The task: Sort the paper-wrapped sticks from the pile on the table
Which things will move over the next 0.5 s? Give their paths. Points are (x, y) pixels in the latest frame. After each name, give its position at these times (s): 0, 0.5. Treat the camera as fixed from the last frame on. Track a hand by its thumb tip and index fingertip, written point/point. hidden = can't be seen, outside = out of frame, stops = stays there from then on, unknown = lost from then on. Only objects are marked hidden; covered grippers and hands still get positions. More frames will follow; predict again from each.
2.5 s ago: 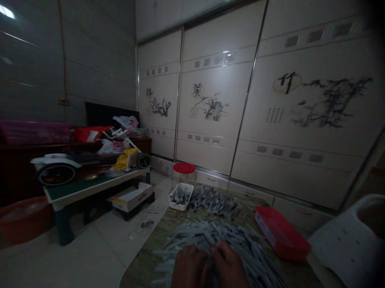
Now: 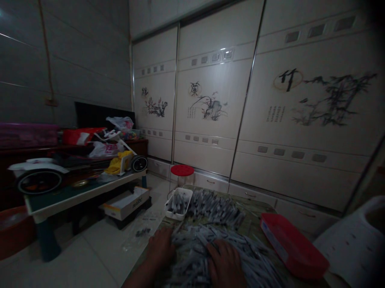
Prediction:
right hand: (215, 263)/(207, 247) (205, 257)/(201, 244)

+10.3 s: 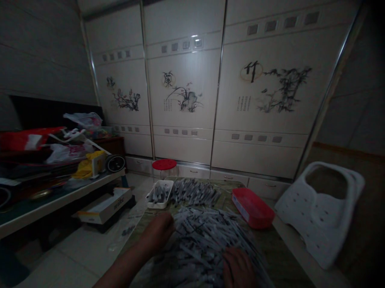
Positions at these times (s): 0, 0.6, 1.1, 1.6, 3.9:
pile of paper-wrapped sticks: (202, 242) (199, 245) (195, 237) (189, 231) (207, 242)
left hand: (172, 228)/(171, 229) outside/(156, 255) (167, 254)/(166, 232) (170, 236)/(166, 221) outside/(205, 261)
right hand: (226, 265)/(224, 256) (220, 268)/(222, 251) (205, 252)/(209, 232) (190, 232)/(198, 217) (259, 281)/(251, 268)

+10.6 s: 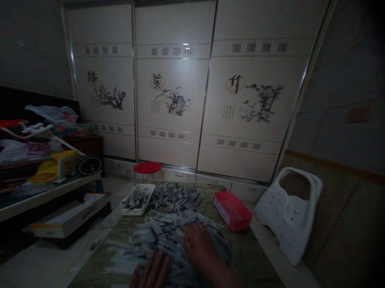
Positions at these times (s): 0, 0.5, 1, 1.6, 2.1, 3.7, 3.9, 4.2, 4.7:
pile of paper-wrapped sticks: (173, 242) (180, 251) (177, 252) (173, 248) (180, 254) (179, 256) (178, 257) (176, 257) (185, 257)
right hand: (190, 237)/(183, 231) (253, 258)/(253, 257) (218, 260)/(216, 261) (193, 257)/(188, 249) (230, 256)/(225, 251) (231, 263)/(228, 267) unknown

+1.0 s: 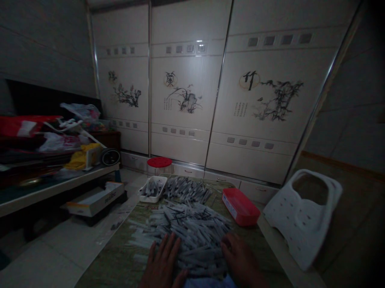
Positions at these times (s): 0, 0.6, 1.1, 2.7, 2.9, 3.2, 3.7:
pile of paper-wrapped sticks: (188, 234) (185, 230) (190, 235) (190, 237) (189, 238) (187, 238) (195, 239)
left hand: (181, 268)/(182, 242) (181, 270)/(180, 242) (180, 268)/(180, 240) (182, 276)/(180, 244) unknown
right hand: (224, 245)/(222, 246) (202, 240)/(197, 233) (236, 243)/(232, 239) (236, 249)/(233, 253) unknown

